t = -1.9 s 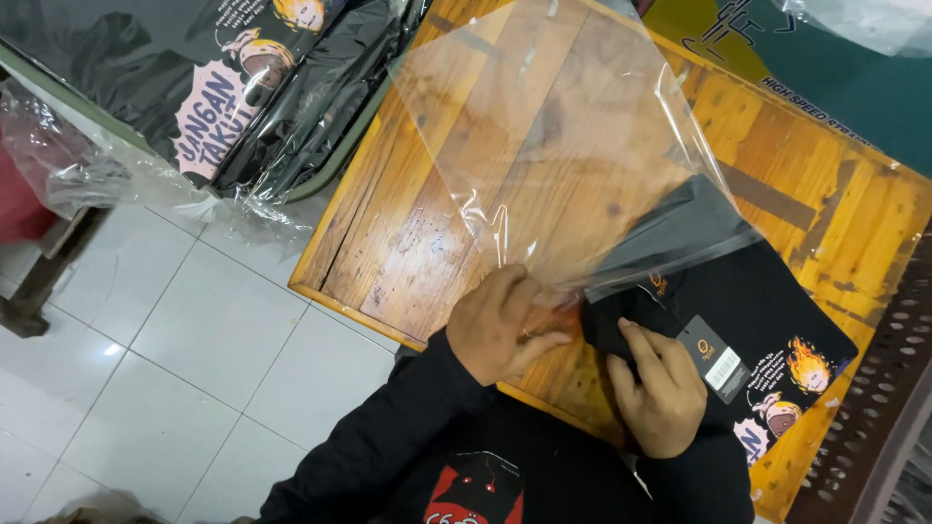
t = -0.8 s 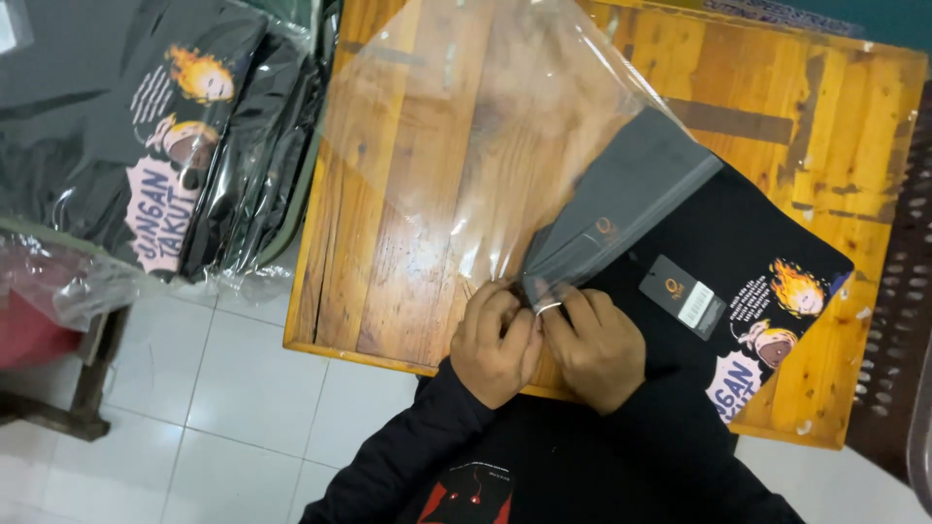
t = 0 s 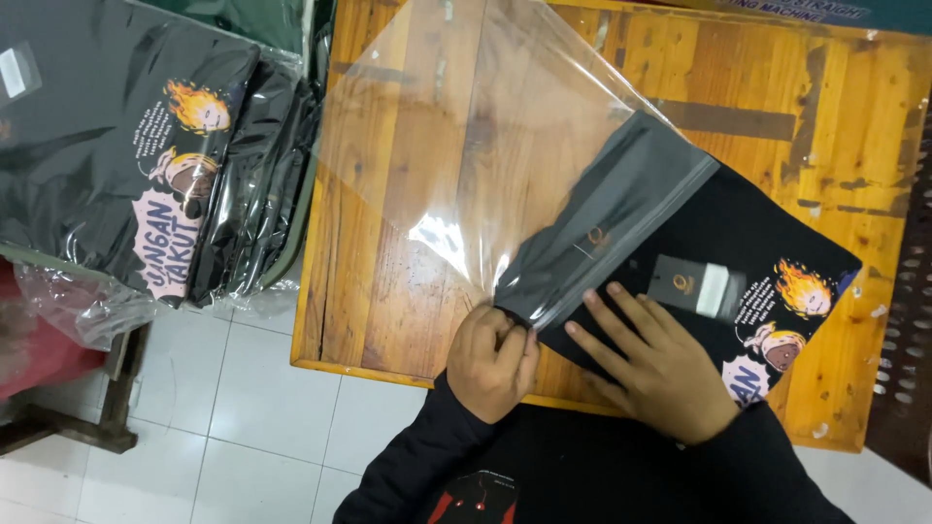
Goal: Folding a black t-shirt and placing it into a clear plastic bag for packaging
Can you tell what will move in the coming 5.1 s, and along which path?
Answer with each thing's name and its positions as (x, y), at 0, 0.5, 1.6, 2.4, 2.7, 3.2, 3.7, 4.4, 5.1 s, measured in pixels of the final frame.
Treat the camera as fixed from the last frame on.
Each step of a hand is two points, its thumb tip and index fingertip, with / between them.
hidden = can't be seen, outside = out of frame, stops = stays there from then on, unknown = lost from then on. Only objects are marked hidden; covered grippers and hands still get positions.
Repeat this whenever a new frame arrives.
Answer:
black printed t-shirt: (677, 262) (649, 251) (601, 291) (629, 307) (602, 287) (595, 288) (596, 307) (595, 279) (635, 274)
clear plastic bag: (510, 153) (507, 136) (620, 143) (648, 218) (610, 134) (611, 108) (611, 205) (583, 172) (571, 182)
left hand: (528, 327)/(518, 334) (526, 336)/(518, 327) (513, 185)/(504, 167) (536, 298)/(519, 222) (531, 255)/(518, 215) (505, 254)/(487, 175) (508, 327)/(509, 263) (518, 372)/(497, 322) (602, 412)/(570, 342)
right hand: (582, 375)/(568, 328) (549, 355)/(549, 314) (728, 213)/(735, 185) (775, 295)/(845, 241) (731, 265)/(742, 227) (742, 245)/(726, 232) (715, 338)/(724, 298) (674, 377)/(695, 359) (669, 389)/(712, 329)

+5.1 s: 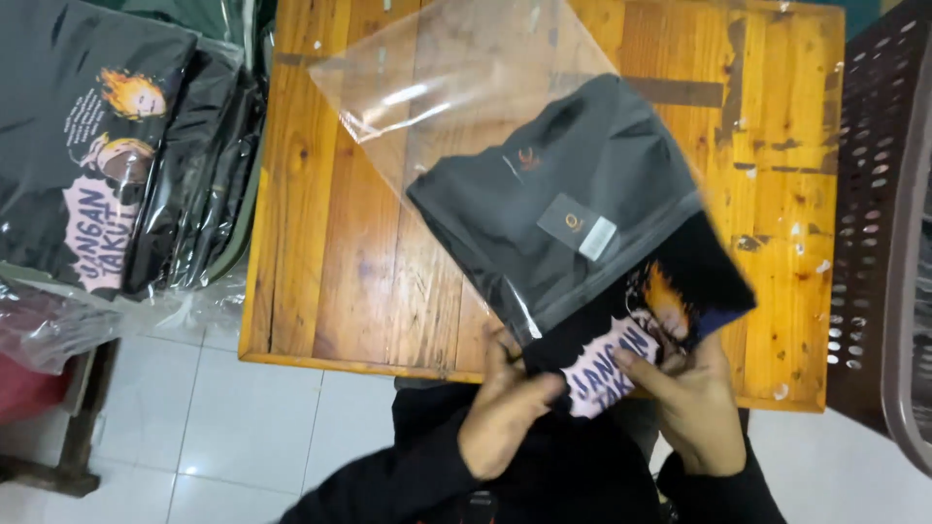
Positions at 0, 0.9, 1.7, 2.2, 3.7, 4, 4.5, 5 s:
black printed t-shirt: (580, 240) (576, 341) (518, 329) (502, 313) (511, 302) (499, 300) (454, 253) (470, 221)
clear plastic bag: (510, 153) (491, 297) (487, 304) (470, 294) (499, 281) (493, 288) (452, 254) (473, 234)
left hand: (554, 379)/(523, 316) (428, 390)/(467, 347) (441, 392)/(468, 348) (419, 386)/(456, 335) (496, 422)/(489, 367) (479, 446)/(463, 419) (430, 389)/(410, 379) (436, 383)/(395, 351)
right hand: (621, 353)/(660, 291) (688, 451)/(691, 420) (573, 454)/(658, 387) (519, 438)/(518, 433) (511, 415)/(481, 391) (475, 423)/(452, 393) (414, 395)/(390, 349) (510, 326)/(477, 303)

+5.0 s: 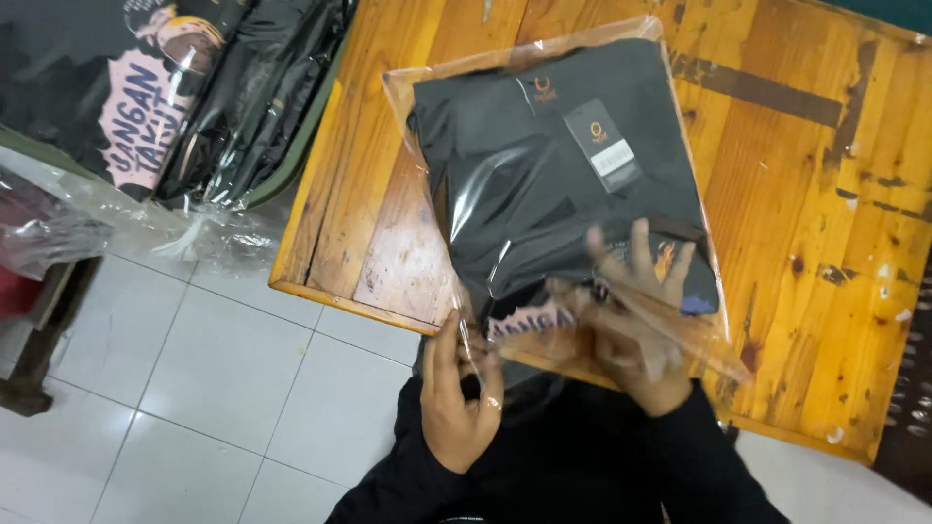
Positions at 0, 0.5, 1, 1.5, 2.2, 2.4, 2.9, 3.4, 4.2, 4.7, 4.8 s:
black printed t-shirt: (561, 189) (573, 220) (611, 203) (605, 181) (571, 247) (574, 251) outside outside (815, 180) (675, 206) (682, 205)
clear plastic bag: (561, 204) (573, 250) (625, 223) (618, 200) (594, 255) (598, 255) outside outside (848, 114) (687, 179) (697, 189)
left hand: (491, 357)/(456, 315) (500, 522)/(528, 388) (481, 186)/(466, 119) (540, 246)/(542, 155) (698, 135)/(656, 120) (710, 151)/(688, 157) unknown
right hand: (574, 312)/(543, 281) (526, 387)/(516, 328) (665, 322)/(629, 309) (597, 344)/(581, 302) (701, 398)/(670, 381) (664, 367)/(657, 364) outside outside outside (704, 290)/(731, 218) (709, 286)/(748, 227)

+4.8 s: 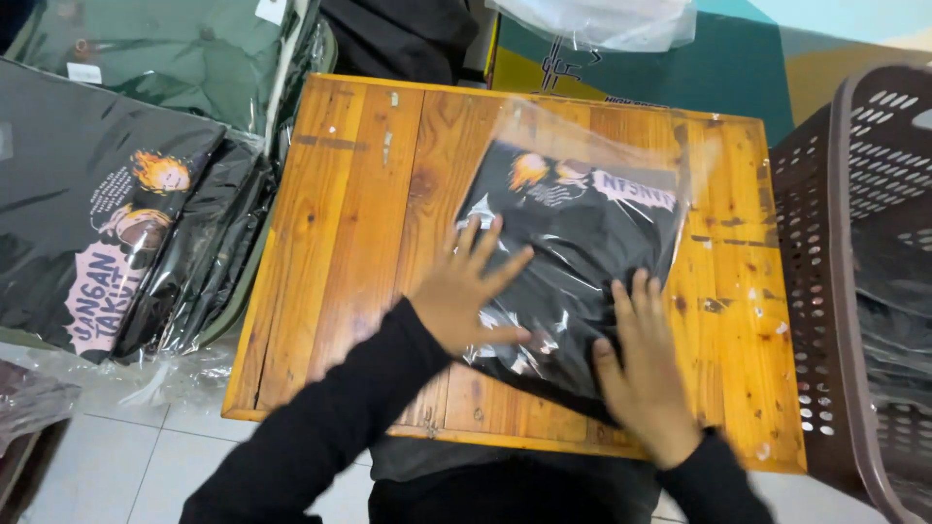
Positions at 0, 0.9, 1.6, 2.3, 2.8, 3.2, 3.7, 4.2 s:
black printed t-shirt: (561, 277) (525, 270) (519, 283) (537, 271) (555, 275) (537, 266) stops
clear plastic bag: (568, 262) (548, 275) (544, 284) (557, 269) (583, 274) (564, 268) (558, 271) (559, 263)
left hand: (527, 340)/(533, 250) (501, 399)/(513, 365) (619, 194)/(605, 177) (618, 158)/(602, 166) (622, 200)/(616, 150) (538, 333)/(502, 250) (535, 316)/(489, 239) (549, 243)/(511, 184)
right hand: (600, 339)/(617, 284) (760, 357)/(745, 332) (644, 377)/(649, 367) (656, 385)/(658, 366) (850, 369)/(847, 346) (582, 338)/(607, 272) (602, 319)/(638, 257) (556, 230)/(578, 182)

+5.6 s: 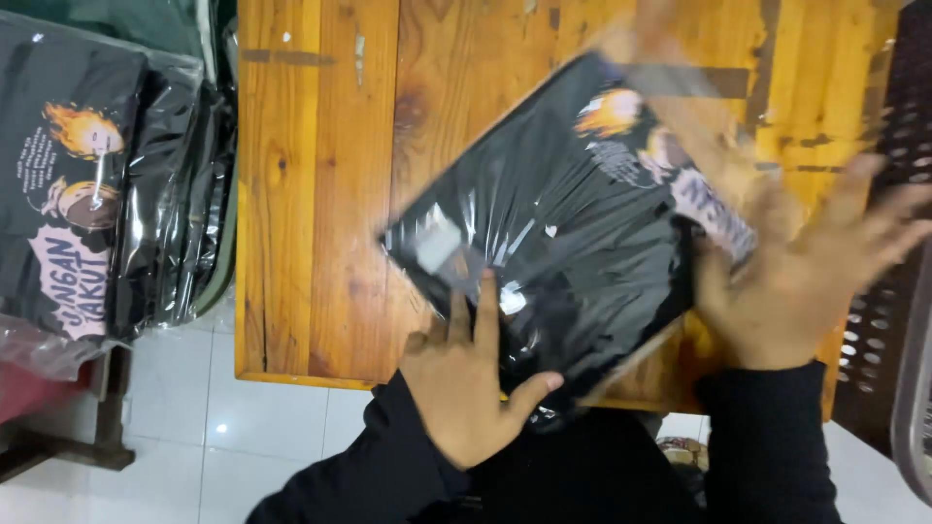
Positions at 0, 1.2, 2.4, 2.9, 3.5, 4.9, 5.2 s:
black printed t-shirt: (568, 240) (787, 25) (584, 126) (586, 150) stops
clear plastic bag: (585, 226) (817, 10) (593, 157) (605, 167) (599, 172) stops
thin adhesive liner strip: hidden hidden hidden hidden hidden (667, 311) (700, 338)
left hand: (557, 373)/(488, 271) outside (521, 294)/(565, 243) (525, 385)/(549, 351) (520, 373)/(545, 343) (522, 374)/(542, 345) (542, 367)/(548, 349)
right hand: (701, 221)/(791, 179) outside (691, 158)/(742, 81) (550, 380)/(548, 356) (559, 368)/(555, 350) (578, 370)/(564, 364) (778, 395)/(784, 389)

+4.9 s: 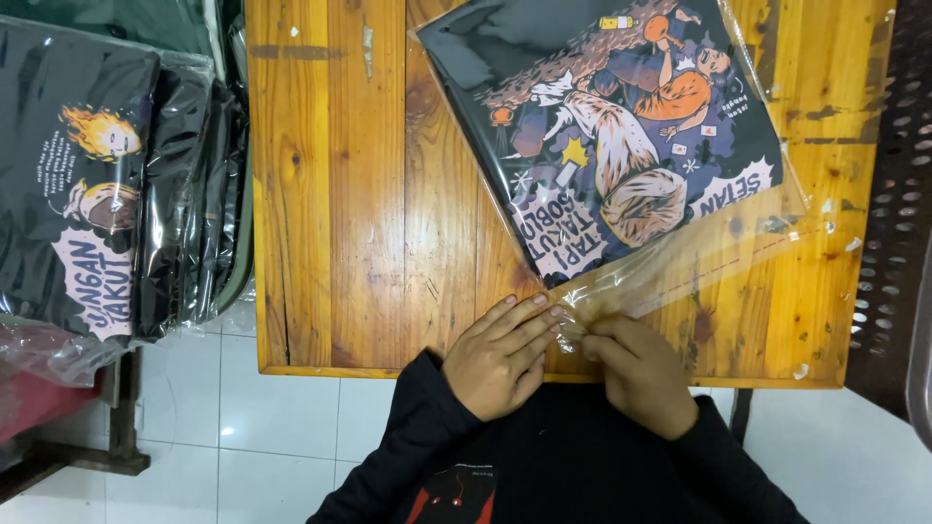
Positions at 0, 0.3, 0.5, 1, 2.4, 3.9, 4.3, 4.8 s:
black printed t-shirt: (597, 131) (597, 131) (608, 118) (583, 123) (588, 132) (578, 124) (579, 122) (583, 117)
clear plastic bag: (612, 153) (613, 153) (626, 139) (591, 154) (602, 148) (588, 124) (588, 122) (596, 118)
thin adhesive liner strip: (684, 285) (720, 309) (858, 313) hidden outside (896, 272) (876, 274) hidden
left hand: (544, 354)/(564, 324) (566, 344)/(571, 327) (584, 338)/(584, 334) (435, 313)/(451, 289) (461, 301)/(470, 299) (464, 256)/(455, 268) (474, 255)/(454, 257) (597, 238)/(604, 168)
right hand: (597, 348)/(584, 343) (800, 360)/(806, 354) outside outside (740, 278)/(735, 276) (726, 231)/(726, 227) (728, 222)/(739, 215) (643, 199)/(658, 127)

